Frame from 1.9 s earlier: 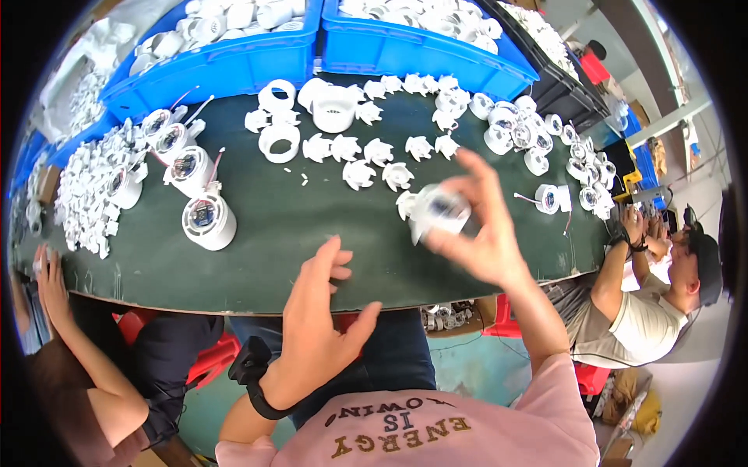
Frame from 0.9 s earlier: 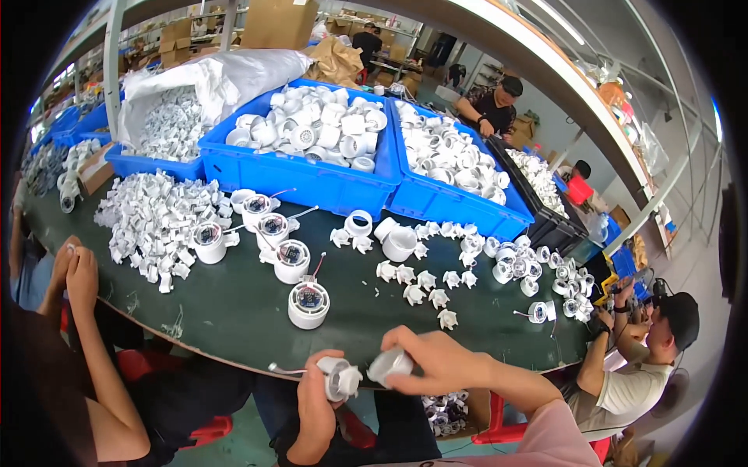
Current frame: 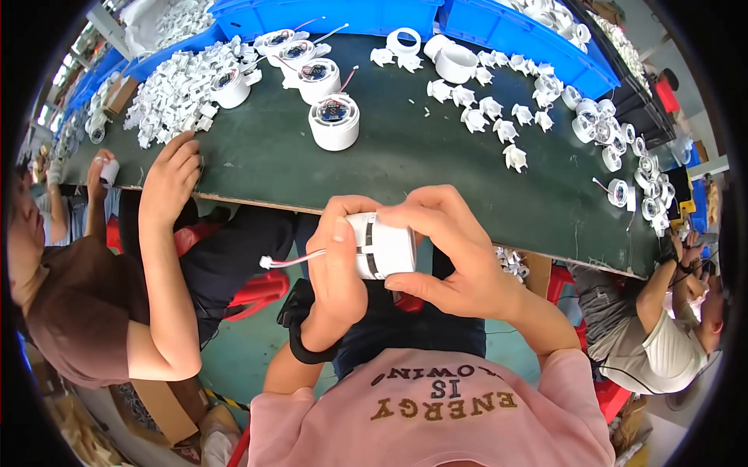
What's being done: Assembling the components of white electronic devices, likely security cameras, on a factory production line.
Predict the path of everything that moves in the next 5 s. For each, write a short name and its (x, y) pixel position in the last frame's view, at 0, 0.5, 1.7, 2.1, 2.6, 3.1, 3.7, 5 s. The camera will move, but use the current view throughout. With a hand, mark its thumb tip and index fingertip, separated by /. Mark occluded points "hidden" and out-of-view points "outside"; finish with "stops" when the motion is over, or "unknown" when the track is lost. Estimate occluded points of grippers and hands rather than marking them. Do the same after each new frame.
white wired motor module: (360, 245) (372, 261) (531, 120) (532, 143) (495, 159) (486, 110) (488, 184) (364, 237)
white plastic ring sleeve: (393, 246) (407, 261) (515, 117) (515, 152) (497, 149) (492, 106) (490, 190) hidden
white cylindrical outer housing: hidden hidden hidden hidden hidden (336, 7) (474, 211) (334, 246)
left hand: (333, 219)/(375, 209) (368, 240)/(393, 227) outside (369, 6)/outside (189, 82)/(194, 72) (353, 39)/(344, 21) (465, 206)/(480, 195) (306, 246)/(318, 204)
right hand: (391, 284)/(387, 211) (395, 298)/(404, 220) (552, 122)/(518, 104) (555, 151)/(508, 138) (516, 164)/(474, 134) (516, 116)/(492, 94) (501, 202)/(473, 157) (357, 276)/(357, 217)

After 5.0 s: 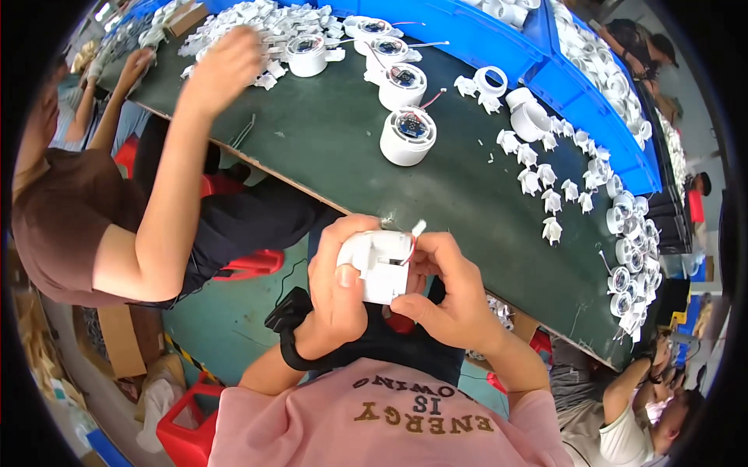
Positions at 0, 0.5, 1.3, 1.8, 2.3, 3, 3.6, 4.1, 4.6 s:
white wired motor module: (403, 266) (376, 209) (320, 109) stops
white cylindrical outer housing: (372, 265) (370, 210) (324, 120) stops
white wired motor module: hidden hidden hidden (612, 273) (599, 263) (579, 231) (520, 260) (443, 253) (439, 240)
small white fan impeller: (552, 230) (552, 230) (552, 230) (552, 230) (552, 230) (573, 234) (494, 255) (452, 266) (455, 238)
white plastic ring sleeve: (520, 100) (520, 100) (520, 100) (520, 100) (520, 100) (520, 100) (520, 100) (523, 96) (489, 237)
white wired motor module: (619, 279) (619, 279) (621, 279) (619, 243) stops
left hand: (348, 258)/(369, 218) (369, 199)/(355, 180) (373, 227)/(380, 175) (482, 281)/(514, 241) (530, 279)/(552, 242) (507, 266)/(522, 232) (459, 230)/(513, 257) (425, 227)/(452, 213) (419, 190)/(449, 210)
right hand: (386, 303)/(402, 244) (414, 241)/(434, 186) (611, 281)/(629, 273) (615, 266)/(636, 257) (602, 270)/(607, 246) (578, 235)/(584, 213) (523, 277)/(542, 251) (516, 98)/(528, 91) (492, 262)/(497, 194)

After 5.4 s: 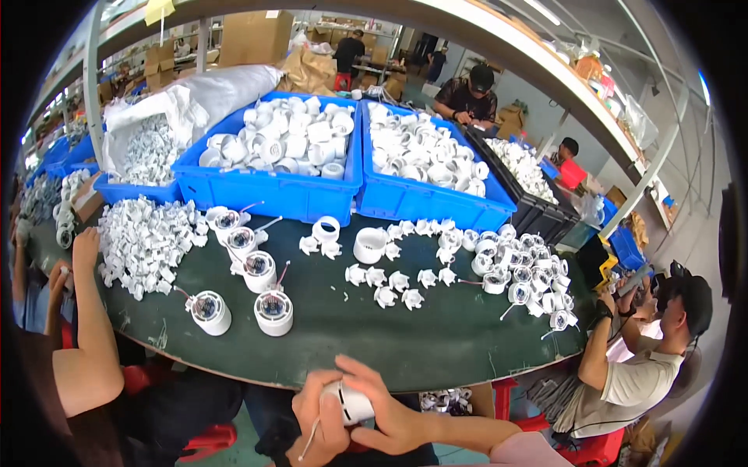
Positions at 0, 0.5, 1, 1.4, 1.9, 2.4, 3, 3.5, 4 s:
white wired motor module: (337, 403) (319, 402) (409, 341) (419, 321) (416, 325) (413, 318) (441, 343) (421, 375) (407, 396)
white plastic ring sleeve: (356, 400) (336, 403) (396, 342) (406, 317) (402, 319) (401, 310) (410, 351) (404, 373) (397, 397)
white cylindrical outer housing: hidden hidden hidden hidden (276, 177) (290, 149) (401, 300) (390, 393) (382, 400)
left hand: (333, 394)/(341, 378) (307, 384)/(326, 374) (406, 393)/(384, 329) (287, 169)/(275, 156) (278, 184)/(265, 169) (291, 165)/(274, 148) (408, 297)/(386, 266) (397, 368)/(390, 356) (383, 379)/(387, 364)
right hand: (348, 432)/(340, 375) (330, 438)/(319, 375) (388, 363)/(388, 305) (402, 339)/(416, 295) (399, 343)/(409, 298) (398, 334)/(409, 295) (440, 377)/(425, 309) (414, 408)/(422, 353) (404, 429)/(402, 372)

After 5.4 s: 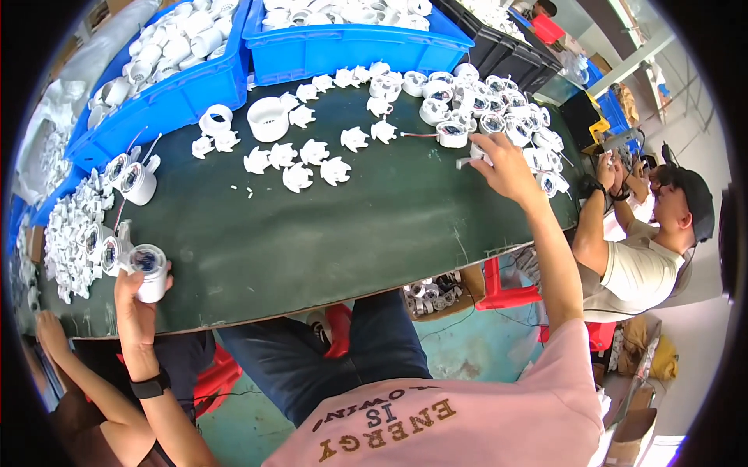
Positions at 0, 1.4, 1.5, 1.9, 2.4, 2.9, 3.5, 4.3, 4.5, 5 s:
white wired motor module: (146, 263) (137, 251) stops
white cylindrical outer housing: (150, 278) (147, 255) stops
white wired motor module: (482, 152) (393, 131) (365, 157) (230, 304) (245, 313) (280, 330) (235, 295) (256, 319) (279, 315) (297, 322)
small white fan impeller: (383, 132) (385, 140) (358, 173) (246, 305) (259, 325) (293, 340) hidden hidden hidden hidden
white plastic ring sleeve: (216, 120) (216, 120) (216, 120) (216, 118) (221, 171) (269, 302) (270, 291) (270, 328) (292, 327) (325, 318)
left hand: (135, 270)/(145, 251) (241, 287)/(208, 256) (283, 302)/(245, 259) (206, 294)/(230, 271) (219, 308)/(248, 287) (260, 300)/(293, 300) (227, 291)/(240, 271) (230, 311)/(253, 291) (262, 319)/(282, 293) (287, 311)/(300, 286)
right hand: (477, 161)/(470, 135) (390, 138)/(382, 115) (358, 166)/(358, 140) (218, 143)/(219, 118) (221, 170)/(205, 151) (294, 313)/(229, 287) (284, 325)/(253, 274) (286, 351)/(275, 293) (304, 349)/(303, 298) (326, 351)/(318, 287)

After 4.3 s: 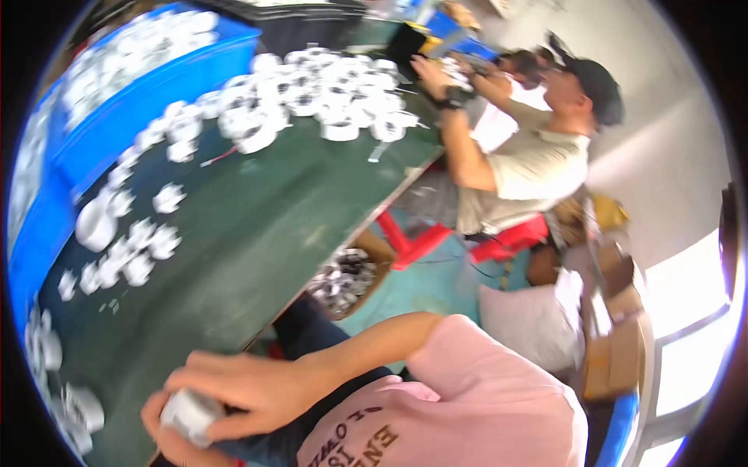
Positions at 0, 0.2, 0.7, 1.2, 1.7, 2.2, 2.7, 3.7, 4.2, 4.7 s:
white wired motor module: (179, 416) (190, 404) (208, 401) (218, 436) (170, 388) (158, 320) (184, 234) (162, 367) (271, 435) (228, 383)
white plastic ring sleeve: (199, 416) (214, 402) (214, 390) (223, 428) (173, 381) (138, 295) (164, 248) hidden hidden hidden
white cylindrical outer housing: hidden hidden hidden hidden hidden hidden hidden (148, 391) (250, 446) (208, 386)
left hand: (157, 419)/(167, 388) (174, 419)/(184, 380) (190, 399)/(193, 366) (208, 435)/(202, 402) (136, 379)/(161, 355) (129, 313)/(198, 305) unknown
right hand: (217, 433)/(175, 386) (234, 422)/(200, 376) (254, 413)/(210, 357) (262, 439)/(212, 390) (208, 394)/(172, 351) (171, 317)/(120, 271) (190, 282)/(164, 226) (203, 391)/(142, 313) (297, 454)/(242, 412) (275, 409)/(229, 375)

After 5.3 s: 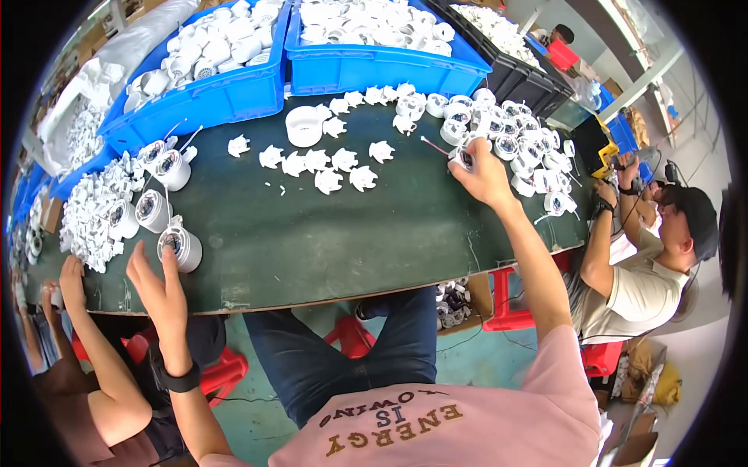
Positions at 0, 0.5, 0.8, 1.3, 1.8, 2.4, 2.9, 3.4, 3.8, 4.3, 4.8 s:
white wired motor module: (464, 156) (400, 139) (396, 140) (385, 141) (291, 264) (253, 263) (259, 262) (255, 270) (255, 268) (250, 269) (276, 289)
small white fan impeller: (381, 151) (381, 151) (378, 149) hidden hidden hidden hidden hidden hidden hidden (288, 305)
bunch of white ring sleeves: hidden hidden hidden hidden hidden (444, 55) (435, 55) (435, 49) (449, 39) (374, 113) (357, 189)
left hand: (170, 253)/(154, 247) (252, 258)/(237, 239) (253, 260)/(238, 242) (268, 269)/(254, 245) (307, 278)/(280, 232) (280, 276)/(245, 261) (286, 274)/(250, 254) (283, 276)/(247, 257) (284, 272)/(250, 255) (275, 272)/(241, 240) (253, 284)/(278, 256)
right hand: (455, 164)/(472, 151) (397, 143)/(399, 129) (391, 144)/(397, 130) (381, 148)/(379, 125) (355, 193)/(343, 134) (437, 57)/(443, 43) (427, 60)/(435, 46) (430, 54)/(433, 40) (444, 42)/(451, 24) (382, 122)/(351, 84) (373, 188)/(335, 156)

